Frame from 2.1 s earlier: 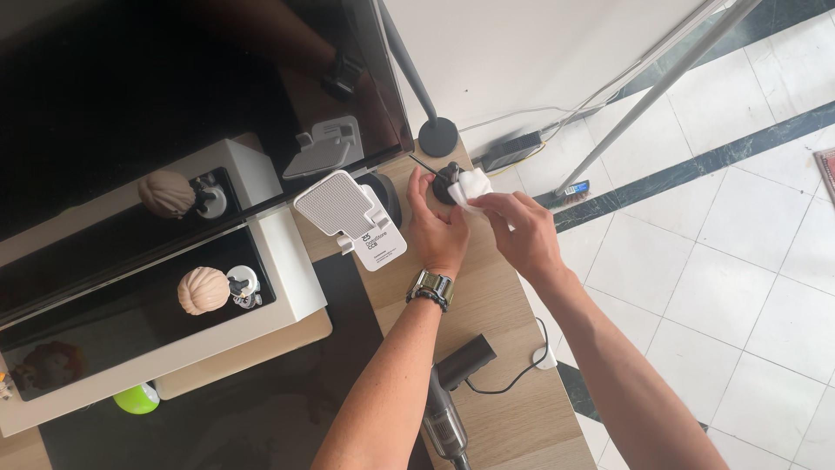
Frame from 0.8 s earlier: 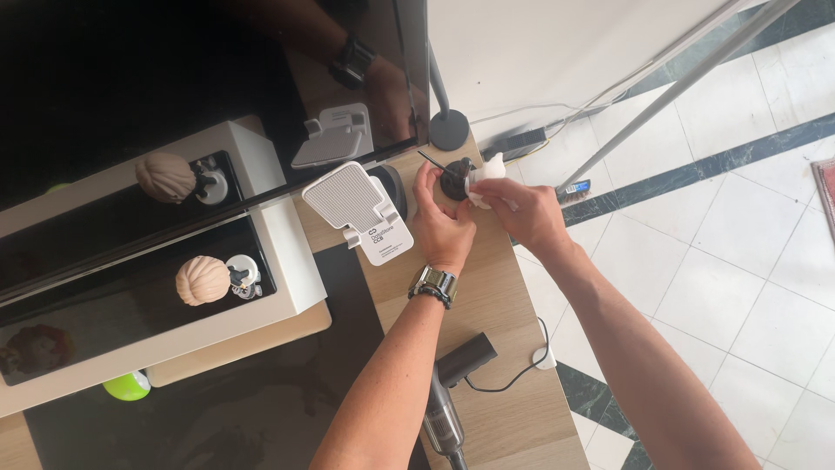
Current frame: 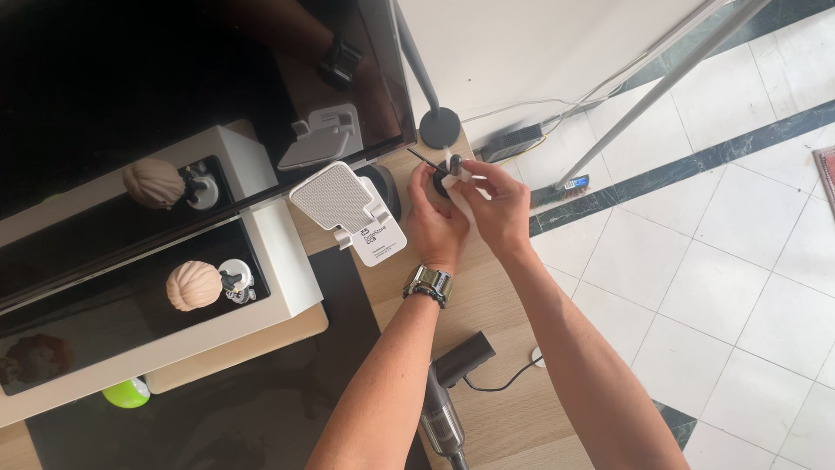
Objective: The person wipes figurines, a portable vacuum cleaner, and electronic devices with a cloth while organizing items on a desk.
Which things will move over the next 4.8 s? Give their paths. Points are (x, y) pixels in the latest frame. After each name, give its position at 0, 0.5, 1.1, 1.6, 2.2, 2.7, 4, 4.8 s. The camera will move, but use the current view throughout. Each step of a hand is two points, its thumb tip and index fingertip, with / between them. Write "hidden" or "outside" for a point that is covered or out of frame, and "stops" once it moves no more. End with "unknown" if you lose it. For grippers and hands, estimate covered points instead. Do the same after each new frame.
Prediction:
white cleaning wipe: (458, 191) (458, 156) (436, 111) (437, 116) (451, 134) (445, 185) (439, 176) (444, 158)
right hand: (458, 185)/(464, 164) (471, 152)/(465, 136) (454, 123)/(441, 118) (449, 122)/(439, 114) (457, 128)/(449, 122) (452, 185)/(447, 161) (443, 202)/(430, 186) (469, 170)/(449, 149)

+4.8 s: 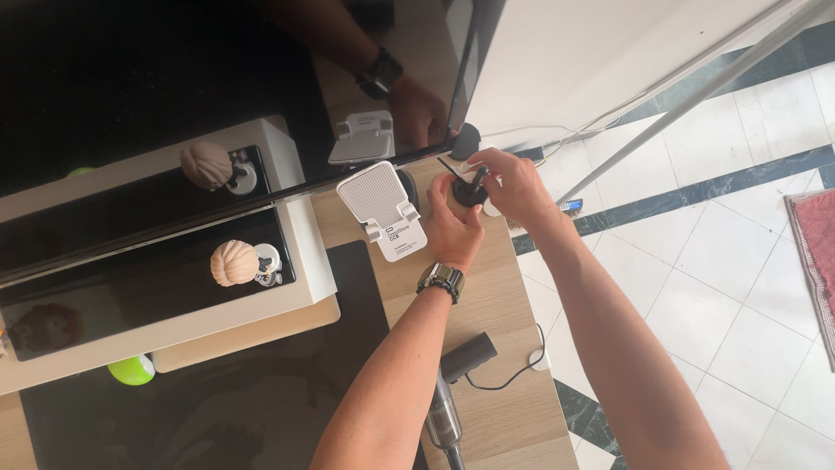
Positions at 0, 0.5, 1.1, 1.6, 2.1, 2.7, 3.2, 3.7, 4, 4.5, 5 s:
white cleaning wipe: (466, 170) (483, 193) (495, 190) (495, 195) (512, 173) (507, 155) (480, 195) (529, 252) (469, 269) (447, 261) (505, 304)
white folding phone stand: (384, 210) (384, 210) (384, 210) (384, 210) (384, 210) (384, 210) (384, 210) (384, 210) (384, 210) (416, 196) (501, 229)
left hand: (478, 204)/(448, 172) (476, 195)/(457, 170) (482, 208)/(449, 176) (484, 203)/(450, 170) (485, 204)/(455, 169) (480, 209)/(456, 179) (474, 213)/(455, 179) (482, 210)/(448, 173) (491, 232)/(451, 192) (378, 269)/(390, 246) (442, 220)/(411, 154)
right hand: (488, 182)/(471, 161) (474, 208)/(469, 194) (507, 180)/(503, 175) (502, 196)/(491, 182) (514, 188)/(508, 176) (488, 180)/(502, 161) (487, 202)/(485, 195) (546, 233)/(529, 238) (452, 220)/(467, 203) (434, 220)/(433, 223) (513, 260)/(508, 258)

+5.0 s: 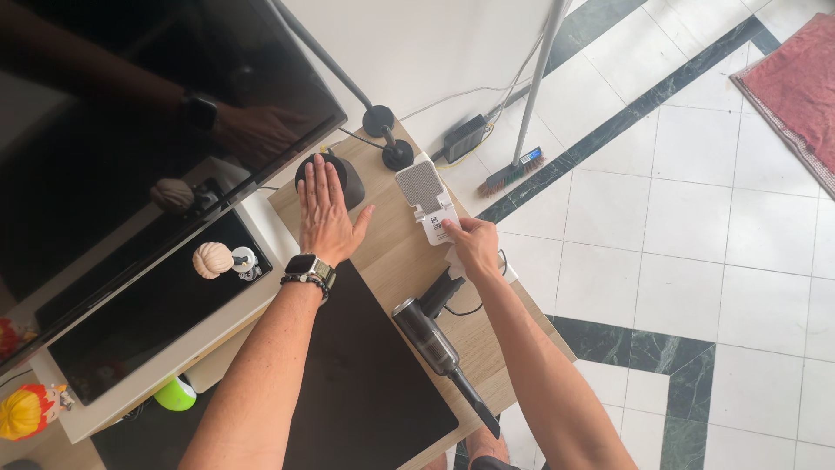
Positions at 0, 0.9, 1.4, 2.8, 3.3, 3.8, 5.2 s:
white cleaning wipe: (455, 261) (454, 238) (456, 230) outside outside outside outside
white folding phone stand: (428, 200) (417, 188) (431, 185) (463, 178) stops
black handheld vacuum cleaner: (425, 333) (425, 333) (425, 333) (425, 333) (425, 333) (425, 333) (383, 414)
left hand: (370, 206)/(325, 162) (340, 203)/(328, 162) (330, 208)/(329, 159) outside outside outside outside
right hand: (446, 221)/(446, 223) (421, 213)/(447, 227) (424, 213)/(457, 222) outside outside (410, 359)/(415, 343) (399, 407)/(371, 383)

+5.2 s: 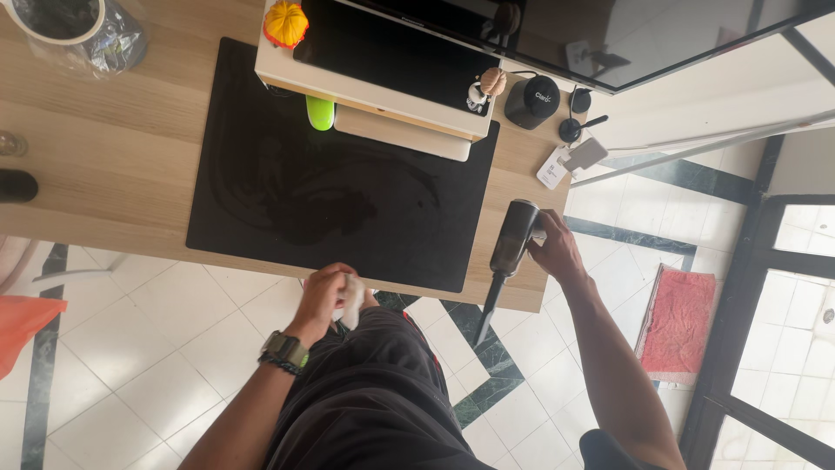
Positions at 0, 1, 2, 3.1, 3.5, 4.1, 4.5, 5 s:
white cleaning wipe: (350, 299) hidden (408, 246) hidden hidden hidden (367, 282) (344, 309)
black handheld vacuum cleaner: (514, 236) (456, 235) (377, 181) (381, 297) (388, 296) (380, 248) (398, 224) (337, 226)
thin black charging cable: hidden (496, 276) (592, 279) (559, 332) (556, 371) (550, 340) (521, 333) (525, 319)
left hand: (339, 280)/(354, 279) (468, 266)/(455, 255) (403, 205)/(397, 189) (391, 310)/(396, 324) (405, 326)/(400, 314) (392, 231)/(379, 254) (382, 208)/(388, 247) (393, 257)/(376, 237)
right hand: (528, 241)/(531, 215) (514, 258)/(535, 239) (576, 301)/(552, 299) (451, 321)/(448, 319) (442, 323)/(444, 321) (437, 279)/(442, 235) (415, 282)/(413, 247) (378, 296)/(392, 252)

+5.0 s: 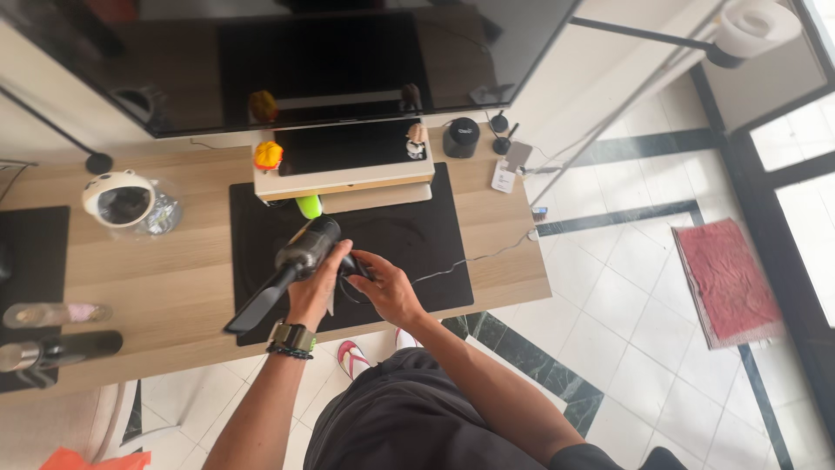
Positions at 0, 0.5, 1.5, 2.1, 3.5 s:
white cleaning wipe: (331, 300) (252, 246) (333, 213) (344, 201) (370, 262)
black handheld vacuum cleaner: (309, 251) (157, 213) (253, 194) (261, 188) (337, 235)
thin black charging cable: (467, 261) (379, 262) (442, 219) (445, 203) (486, 250)
left hand: (348, 247)/(337, 246) (229, 182)/(212, 181) (307, 163)/(296, 160) (313, 152)/(300, 147) (362, 221)/(362, 231)
right hand: (351, 280)/(352, 251) (489, 258)/(483, 252) (553, 179)/(548, 163) (563, 175)/(555, 171) (406, 278)/(407, 287)

